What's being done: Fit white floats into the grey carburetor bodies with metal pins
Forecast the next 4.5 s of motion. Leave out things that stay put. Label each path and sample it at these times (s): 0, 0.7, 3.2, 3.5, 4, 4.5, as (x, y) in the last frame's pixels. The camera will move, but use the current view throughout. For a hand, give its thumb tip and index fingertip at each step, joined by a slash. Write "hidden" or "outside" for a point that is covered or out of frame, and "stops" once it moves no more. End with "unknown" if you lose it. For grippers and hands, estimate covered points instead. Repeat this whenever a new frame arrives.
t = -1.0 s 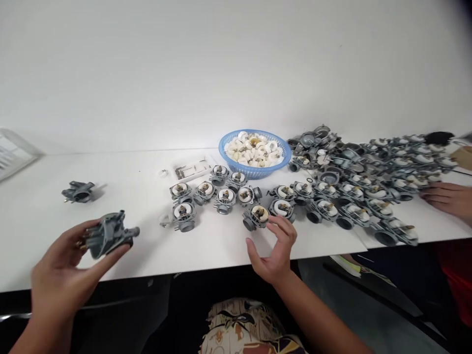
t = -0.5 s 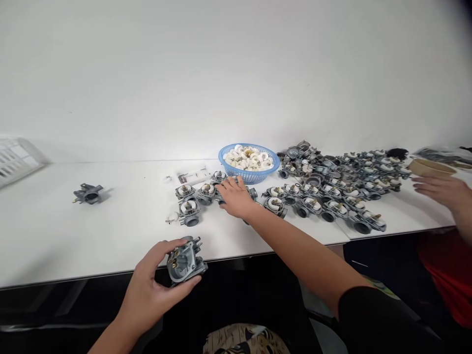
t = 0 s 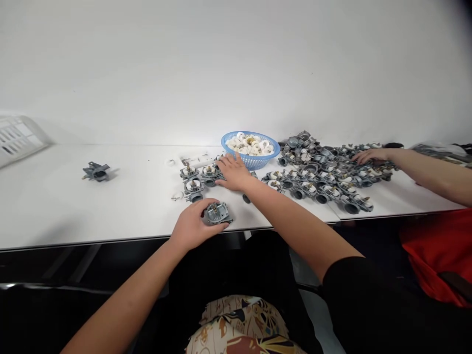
grey carburetor body: (217, 213) (228, 203) (227, 198) stops
white plastic float: hidden hidden hidden (237, 178) (233, 200) (226, 200)
left hand: (226, 224)/(219, 204) (234, 210)/(226, 193) (120, 171)/(87, 166) (96, 167)/(58, 165) (230, 212)/(232, 191) (226, 211)/(224, 200)
right hand: (216, 181)/(217, 162) (235, 212)/(232, 191) unknown

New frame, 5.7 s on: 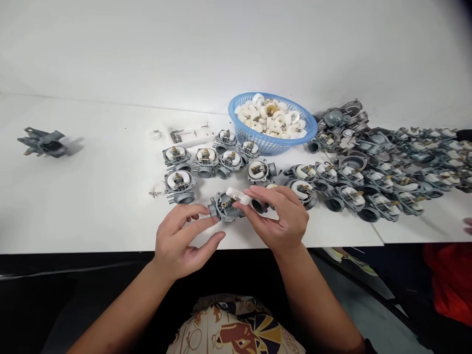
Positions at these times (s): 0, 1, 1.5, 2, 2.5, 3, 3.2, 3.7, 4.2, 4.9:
white plastic float: (238, 197) (231, 201) (234, 203) (233, 202) (232, 199) (231, 199) (232, 199) (229, 201) (233, 198) (233, 198)
left hand: (217, 229)/(216, 221) (221, 221)/(216, 199) (221, 220)/(217, 204) (223, 222)/(217, 205) (225, 224)/(215, 209) (220, 221)/(215, 211) (222, 221)/(214, 211) (216, 222)/(214, 209) (110, 183)/(52, 171) (56, 156)/(20, 143)
right hand: (240, 202)/(243, 191) (235, 189)/(224, 189) (231, 214)/(232, 195) (233, 211)/(232, 194) (230, 214)/(229, 191) (226, 216)/(233, 184) (228, 215)/(237, 183) (227, 224)/(228, 196) (225, 226)/(234, 195) unknown

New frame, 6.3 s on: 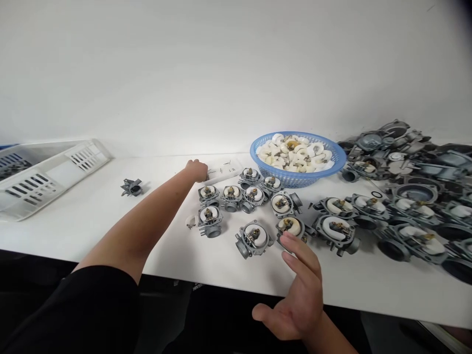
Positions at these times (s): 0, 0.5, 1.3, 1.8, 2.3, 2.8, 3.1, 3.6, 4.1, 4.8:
thin metal pin: hidden hidden (205, 178) (214, 181) (263, 282) (253, 256) (258, 256) (257, 258) (253, 257) (252, 268)
left hand: (208, 182)/(206, 178) (203, 185)/(204, 180) (200, 182)/(201, 181) (216, 182)/(209, 180) (262, 279)/(262, 285) (241, 258)/(242, 251) (233, 292)/(241, 279) (206, 294)/(232, 280) (202, 300)/(224, 292) (216, 280)/(197, 236)
right hand: (253, 308)/(284, 254) (251, 315)/(271, 260) (255, 309)/(272, 256) (258, 273)/(261, 254) (264, 281)/(254, 272) (261, 264)/(255, 259) (264, 268)/(258, 261) (264, 267)/(257, 263) (269, 270)/(253, 260) (250, 283)/(246, 280)

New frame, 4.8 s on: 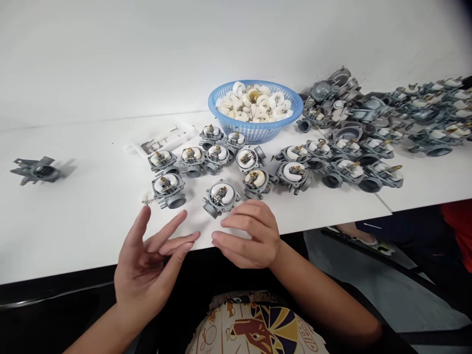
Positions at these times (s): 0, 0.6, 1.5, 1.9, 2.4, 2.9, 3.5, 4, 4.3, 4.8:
thin metal pin: (220, 225) (220, 235) (230, 224) (228, 214) (232, 203) (237, 200) (234, 204) stops
left hand: (185, 246)/(147, 208) (215, 238)/(188, 190) (229, 211)/(232, 179) (228, 209)/(223, 187) (230, 205)/(216, 189) (233, 207)/(217, 185) (228, 213)/(214, 194) (225, 212)/(210, 197) stops
right hand: (220, 238)/(215, 237) (225, 232)/(222, 237) (238, 223)/(235, 224) (232, 216)/(233, 216) (238, 206)/(236, 206) (244, 204)/(238, 201) (242, 208)/(236, 206) stops

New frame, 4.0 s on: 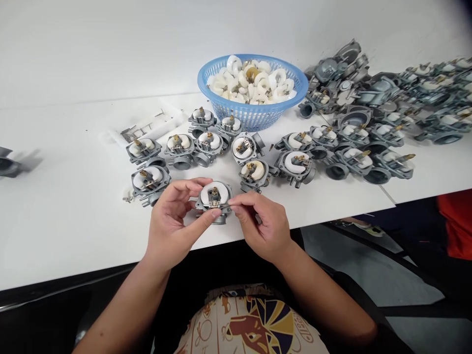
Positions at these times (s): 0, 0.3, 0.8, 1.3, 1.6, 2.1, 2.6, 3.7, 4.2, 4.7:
left hand: (219, 210)/(201, 194) (217, 208)/(198, 193) (217, 207)/(197, 195) (217, 208)/(195, 196) (215, 207)/(191, 194) (216, 209)/(198, 201) (217, 210)/(195, 194) (216, 208)/(194, 191) (216, 209)/(198, 194) (210, 205)/(202, 195)

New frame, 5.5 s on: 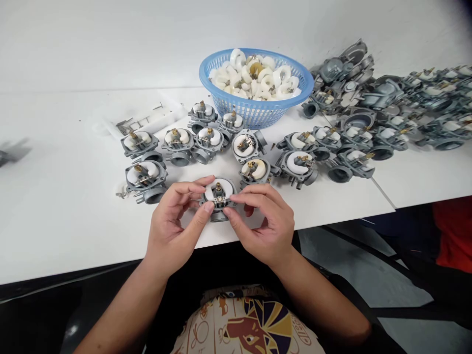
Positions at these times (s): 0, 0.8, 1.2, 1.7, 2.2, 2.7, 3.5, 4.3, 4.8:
left hand: (212, 206)/(204, 195) (209, 205)/(206, 195) (213, 209)/(208, 184) (216, 212)/(206, 193) (218, 214)/(203, 202) (217, 215)/(209, 205) (216, 211)/(211, 198) (176, 235)/(132, 225) outside
right hand: (230, 208)/(229, 199) (232, 210)/(228, 204) (236, 210)/(231, 206) (229, 218)/(228, 211) (218, 227)/(231, 219) (219, 227)/(230, 216) (224, 221)/(234, 233) (227, 215)/(233, 208) (228, 218)/(230, 216)

